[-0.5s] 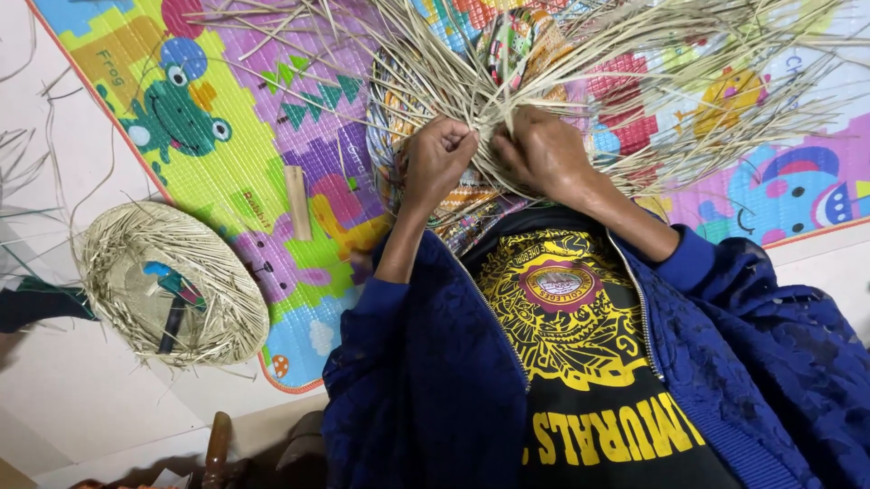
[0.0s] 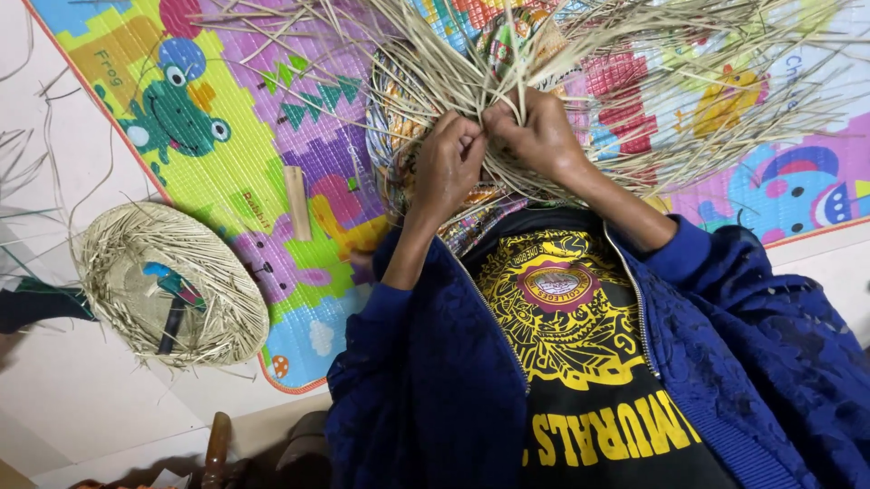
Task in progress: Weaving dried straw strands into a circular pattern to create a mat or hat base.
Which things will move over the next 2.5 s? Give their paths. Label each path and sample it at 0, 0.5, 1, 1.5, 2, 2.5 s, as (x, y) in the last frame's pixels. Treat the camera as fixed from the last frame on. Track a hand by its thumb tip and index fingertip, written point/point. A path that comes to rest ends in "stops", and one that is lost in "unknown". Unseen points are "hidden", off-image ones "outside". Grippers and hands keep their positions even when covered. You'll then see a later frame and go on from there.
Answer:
left hand: (481, 142)/(477, 152) (466, 136)/(468, 142) (470, 140)/(469, 141) (471, 130)/(467, 139) (475, 141)/(469, 154) (461, 138)/(459, 149)
right hand: (495, 113)/(498, 129) outside (495, 125)/(493, 116) (472, 174)/(481, 181) (416, 263)/(407, 237) (484, 141)/(479, 136)

